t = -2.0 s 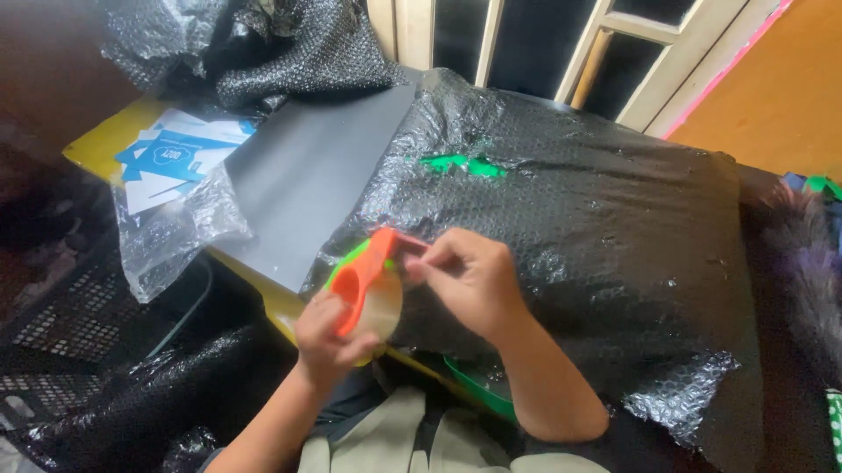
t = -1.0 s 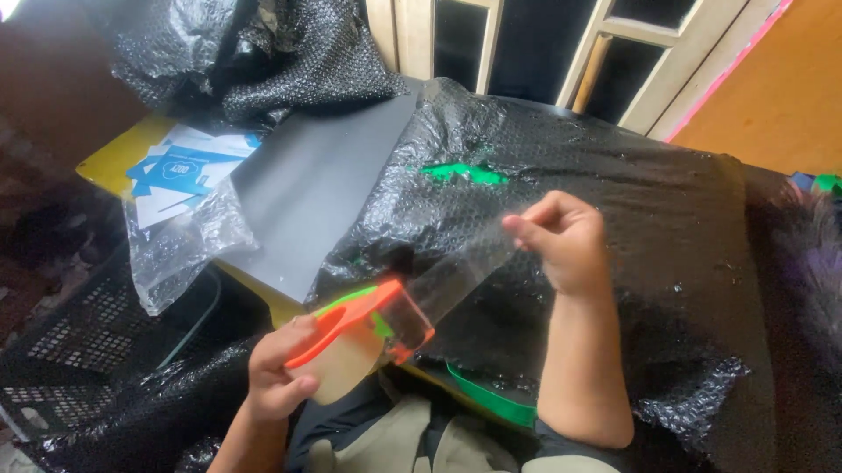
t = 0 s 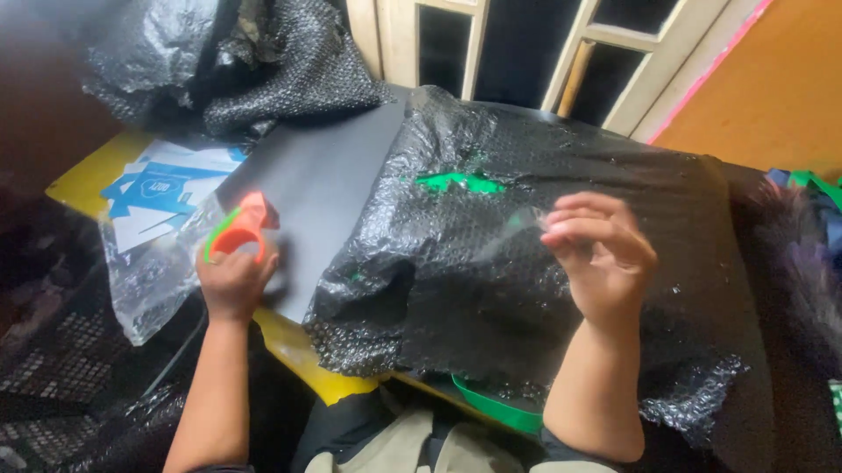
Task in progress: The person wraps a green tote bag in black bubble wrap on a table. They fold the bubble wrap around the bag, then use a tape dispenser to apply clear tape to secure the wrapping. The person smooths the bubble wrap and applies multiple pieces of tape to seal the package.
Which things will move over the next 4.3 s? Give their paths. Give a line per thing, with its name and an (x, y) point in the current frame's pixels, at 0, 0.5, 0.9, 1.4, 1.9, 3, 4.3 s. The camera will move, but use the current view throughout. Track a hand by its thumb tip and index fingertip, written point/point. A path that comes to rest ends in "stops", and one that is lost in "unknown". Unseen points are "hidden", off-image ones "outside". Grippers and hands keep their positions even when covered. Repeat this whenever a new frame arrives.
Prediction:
green tote bag wrapped in black bubble wrap: (537, 258) (537, 258) (534, 256) (545, 242) (544, 234) (533, 240) (523, 234)
long strip of clear tape: (516, 230) (573, 107) (528, 112) (484, 102) (479, 122) (477, 122) (446, 142)
left hand: (276, 254)/(248, 267) (343, 203)/(349, 168) (436, 192)/(447, 170) (428, 194)/(432, 156) (439, 176)/(447, 134) (430, 194)/(435, 181) (428, 191)/(428, 188)
right hand: (536, 234)/(552, 229) (549, 189)/(576, 111) (521, 191)/(539, 113) (485, 176)/(493, 100) (476, 190)/(486, 117) (474, 192)/(483, 118) (467, 134)/(463, 129)

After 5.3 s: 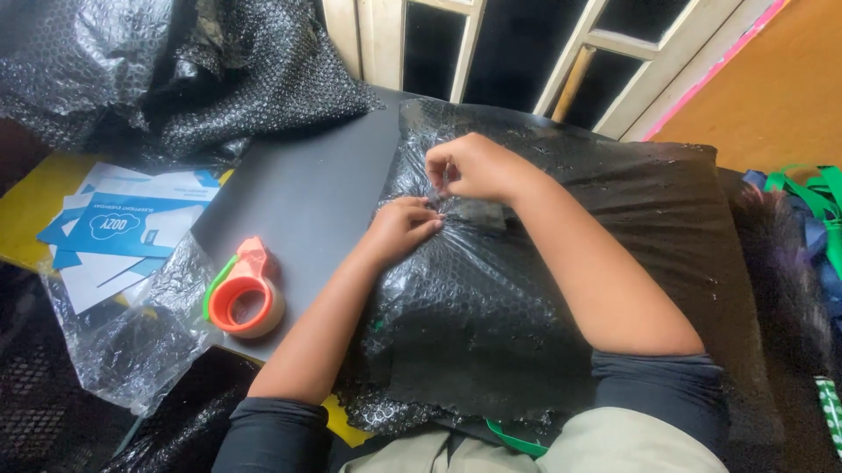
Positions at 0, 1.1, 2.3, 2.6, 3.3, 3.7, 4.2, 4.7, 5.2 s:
long strip of clear tape: (466, 206) (480, 180) (441, 200) (441, 196) (448, 200) (441, 204) (434, 210) (448, 213) (463, 216)
left hand: (442, 227)/(441, 221) (443, 224)/(444, 221) (443, 227)/(441, 223) (442, 227)/(442, 222) (445, 233)/(439, 221) (454, 247)/(414, 207) (413, 217)/(407, 202) (423, 232)/(422, 197) (426, 234)/(427, 209)
right hand: (448, 194)/(439, 191) (486, 167)/(492, 159) (439, 197)/(432, 194) (428, 204)/(426, 191) (438, 226)/(435, 187) (440, 238)/(430, 197) (434, 237)/(429, 212) (433, 232)/(425, 219) (477, 223)/(464, 222)

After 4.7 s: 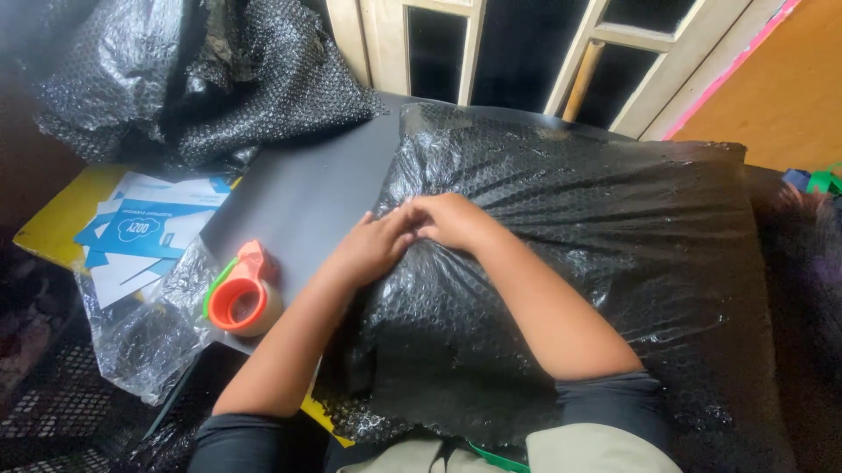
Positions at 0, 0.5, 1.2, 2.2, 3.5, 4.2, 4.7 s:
orange and green tape dispenser: (243, 294) (243, 294) (243, 294) (243, 294) (254, 348) (545, 426) (542, 425)
green tote bag wrapped in black bubble wrap: (550, 268) (548, 274) (548, 274) (540, 240) (557, 275) stops
long strip of clear tape: (423, 218) (434, 221) (443, 156) stops
left hand: (413, 237)/(414, 202) (414, 239)/(419, 214) (380, 262)/(387, 229) (374, 272)/(360, 240) (257, 408)/(247, 343) outside/(553, 389) outside/(545, 384)
right hand: (420, 237)/(412, 224) (466, 229)/(452, 228) (507, 260)/(496, 225) (673, 367)/(731, 331) (574, 464)/(574, 455) (582, 427)/(604, 411) (581, 428)/(604, 420)

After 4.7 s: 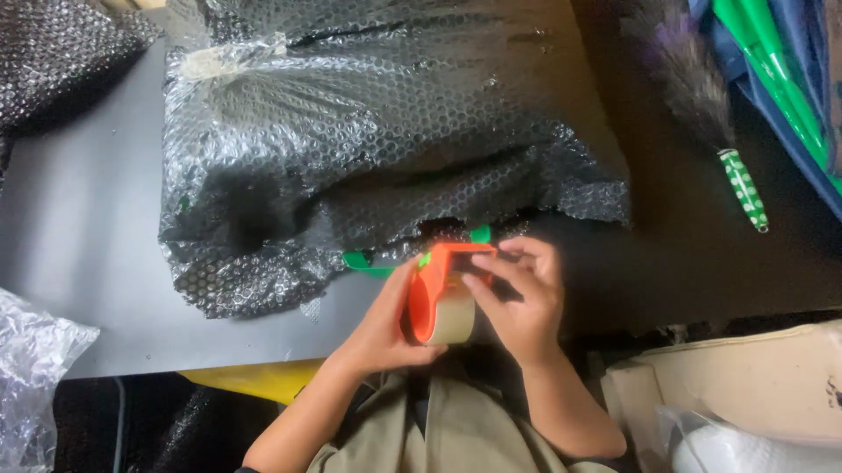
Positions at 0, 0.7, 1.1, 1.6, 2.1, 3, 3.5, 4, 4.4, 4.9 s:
orange and green tape dispenser: (443, 293) (429, 275) (427, 267) (439, 285) (439, 288) (432, 289) (426, 287) (432, 289) (435, 286) (425, 285)
short piece of clear tape: hidden hidden hidden (502, 313) (504, 247) (522, 282) (675, 348) (666, 344) (665, 363) (665, 363)
left hand: (448, 352)/(422, 253) (440, 329)/(423, 316) (434, 320)/(416, 308) (442, 346)/(424, 323) (438, 340)/(421, 325) (425, 333)/(409, 329) (414, 330)/(402, 329) (421, 337)/(409, 330) (424, 339)/(409, 319) (425, 339)/(412, 326)
right hand: (466, 277)/(479, 259) (467, 258)/(470, 264) (450, 283)/(469, 287) (517, 287)/(537, 294) (510, 213)/(523, 218) (507, 257)/(517, 254) (643, 321)/(646, 314) (642, 321)/(695, 305) (558, 282)/(581, 247) (459, 271)/(465, 260)

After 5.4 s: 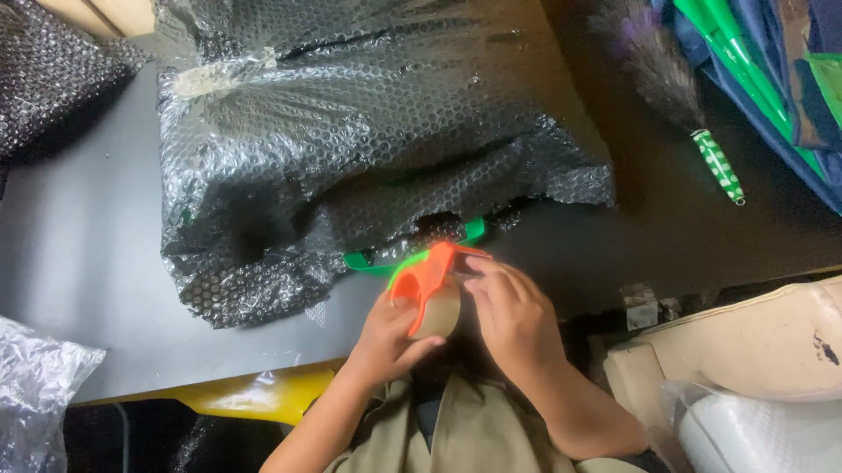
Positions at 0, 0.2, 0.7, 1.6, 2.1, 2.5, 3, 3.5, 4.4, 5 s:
short piece of clear tape: hidden hidden (481, 322) (473, 251) (481, 254) (595, 308) (614, 321) (608, 309) stops
left hand: (450, 338)/(439, 317) (435, 331)/(434, 313) (456, 355)/(439, 332) (443, 341)/(430, 329) (442, 336)/(420, 337) (443, 335)/(435, 326) (439, 339)/(419, 340) (440, 348)/(430, 327) (442, 330)/(417, 323) (446, 332)/(431, 314)
right hand: (469, 286)/(474, 289) (460, 317)/(453, 292) (490, 317)/(505, 321) (462, 223)/(475, 228) (479, 242)/(493, 240) (597, 301)/(603, 294) (605, 309)/(613, 301) (599, 277)/(617, 257) (450, 263)/(464, 269) (456, 293)/(469, 301)

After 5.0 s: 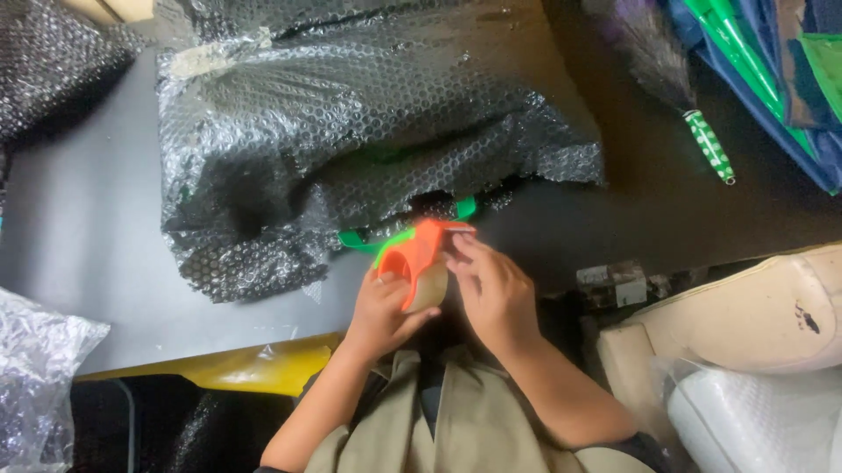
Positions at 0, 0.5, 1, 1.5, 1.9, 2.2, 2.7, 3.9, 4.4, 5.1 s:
orange and green tape dispenser: (418, 264) (430, 276) (430, 276) (432, 271) (425, 269) (427, 270) (429, 273) (426, 273) (430, 287) (427, 286)
short piece of clear tape: hidden hidden (501, 241) (471, 237) (533, 264) (564, 299) (557, 290) stops
short piece of clear tape: hidden hidden hidden hidden hidden hidden hidden hidden (461, 313) (492, 245)
left hand: (436, 305)/(422, 288) (449, 324)/(423, 306) (436, 332)/(421, 306) (436, 319)/(427, 303) (424, 315)/(424, 297) (427, 316)/(426, 296) (431, 323)/(426, 300) (439, 323)/(424, 308) (439, 335)/(425, 312) (422, 326)/(412, 316)
right hand: (443, 263)/(456, 271) (470, 295)/(487, 304) (514, 220)/(533, 227) (465, 220)/(475, 224) (533, 254)/(540, 243) (559, 297)/(563, 284) (559, 293)/(559, 246) (463, 280)/(468, 287) (467, 313)/(483, 314) (500, 216)/(511, 223)

